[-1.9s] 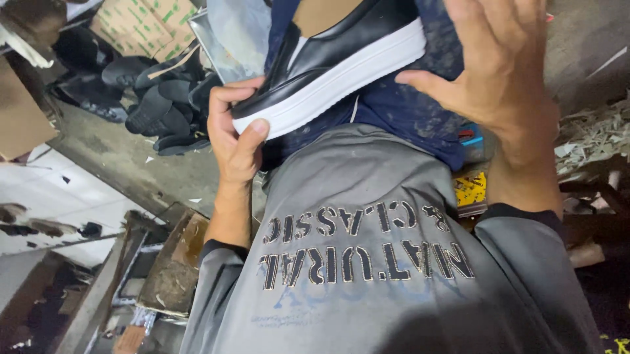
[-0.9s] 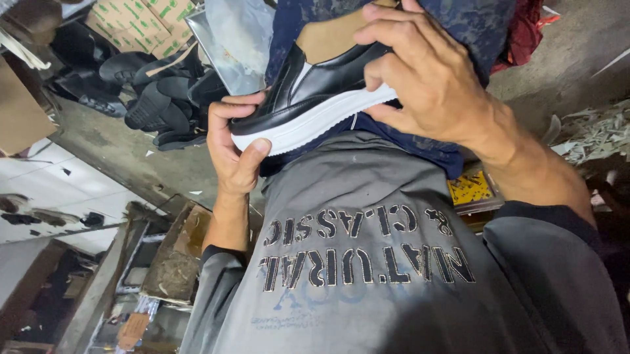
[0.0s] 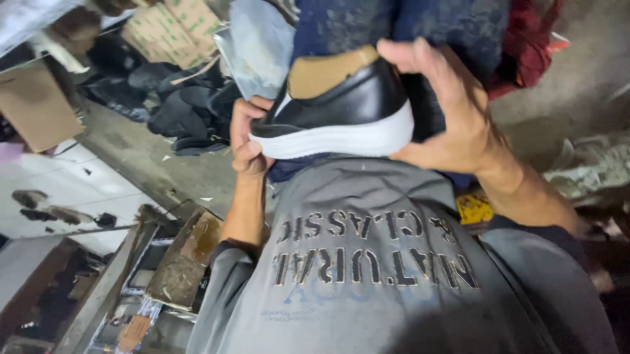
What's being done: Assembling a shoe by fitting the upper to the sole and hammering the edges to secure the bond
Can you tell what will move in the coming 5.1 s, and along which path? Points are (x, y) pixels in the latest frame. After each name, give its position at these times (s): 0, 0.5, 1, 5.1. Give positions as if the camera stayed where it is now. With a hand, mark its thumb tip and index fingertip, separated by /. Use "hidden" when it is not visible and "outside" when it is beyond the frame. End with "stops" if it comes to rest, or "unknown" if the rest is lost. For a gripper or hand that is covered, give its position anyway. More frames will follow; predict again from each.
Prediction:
black slip-on shoe with white sole: (333, 110) (303, 154) (371, 107) (291, 75)
left hand: (257, 146)/(261, 116) (252, 161)/(259, 122) (370, 128)/(371, 42) (249, 71)/(253, 37)
right hand: (370, 135)/(424, 43) (317, 186)/(322, 153) (380, 139)/(414, 86) outside

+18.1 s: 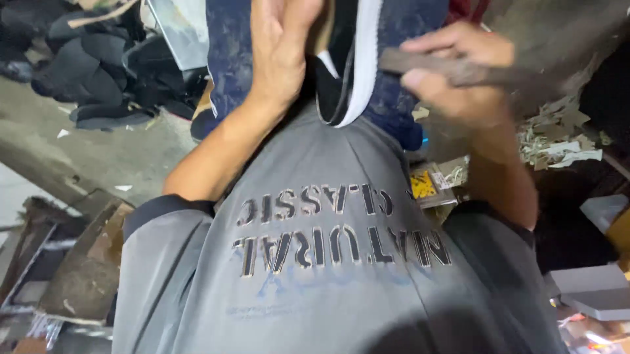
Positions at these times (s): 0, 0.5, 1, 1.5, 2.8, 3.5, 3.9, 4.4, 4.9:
black slip-on shoe with white sole: (346, 51) (339, 53) (342, 51) (341, 54) (348, 49) (350, 43) (350, 37) (352, 31) (354, 20)
cobbler's hammer with wooden handle: (458, 72) (415, 94) (436, 63) (423, 78) (457, 14) (470, 1) (449, 33) outside (471, 5)
left hand: outside outside/(296, 11) outside outside/(307, 6) outside outside outside outside outside
right hand: (408, 70)/(409, 44) (362, 78)/(376, 47) (371, 61)/(373, 34) (367, 64)/(379, 33) (384, 19)/(385, 1) outside/(427, 3) (392, 16)/outside outside outside

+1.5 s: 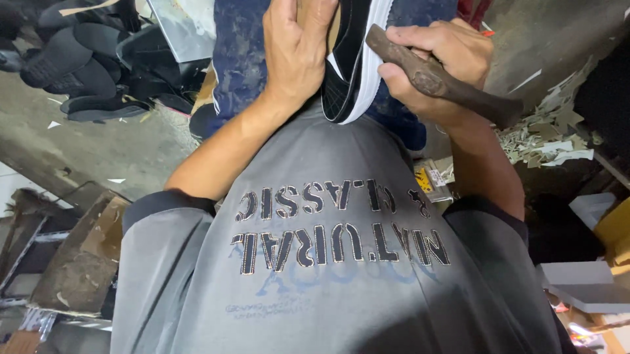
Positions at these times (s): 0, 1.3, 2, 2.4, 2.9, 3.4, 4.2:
black slip-on shoe with white sole: (352, 54) (360, 49) (363, 43) (364, 38) (366, 31) (368, 20) outside
cobbler's hammer with wooden handle: (435, 81) (472, 17) (485, 3) (466, 38) outside (490, 10) outside
left hand: outside/(320, 3) outside outside outside outside outside outside
right hand: (380, 65)/(393, 33) (397, 19)/(399, 1) outside/(440, 3) (409, 18)/outside outside outside outside

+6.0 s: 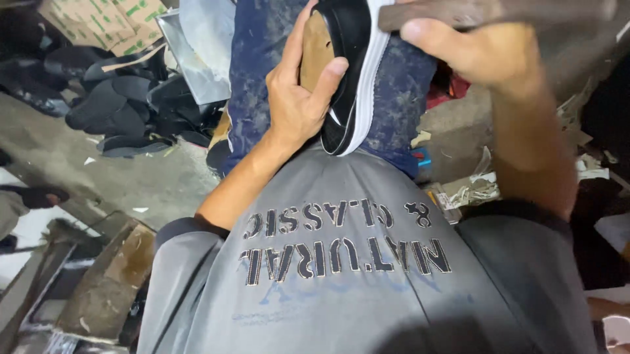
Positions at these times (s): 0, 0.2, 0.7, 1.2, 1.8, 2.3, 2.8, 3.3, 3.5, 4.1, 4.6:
black slip-on shoe with white sole: (352, 67) (352, 76) (353, 69) (386, 42) (396, 38) (391, 49) (396, 57) (389, 57) (368, 48) (376, 60) (375, 65)
cobbler's hammer with wooden handle: (477, 12) (453, 78) (497, 50) (470, 120) (457, 121) (490, 85) (473, 127) (472, 44) (534, 68) (456, 133) (458, 113)
left hand: (338, 62)/(306, 9) (338, 63)/(306, 15) (334, 76)/(316, 11) (346, 23)/(342, 29) (356, 18)/(346, 29) (362, 33)/(355, 42) (359, 48)/(373, 45) (355, 63)/(367, 49) (292, 87)/(315, 63) (334, 26)/(315, 40) (343, 32)/(328, 39)
right hand: (419, 23)/(429, 20) (401, 61)/(404, 41) (447, 50)/(439, 26) (425, 101)/(445, 63) (412, 84)/(434, 67) (418, 81)/(427, 57) (416, 105)/(442, 72) (426, 67)/(413, 54) (459, 71)/(464, 44) (405, 112)/(429, 81) (405, 89)/(418, 70)

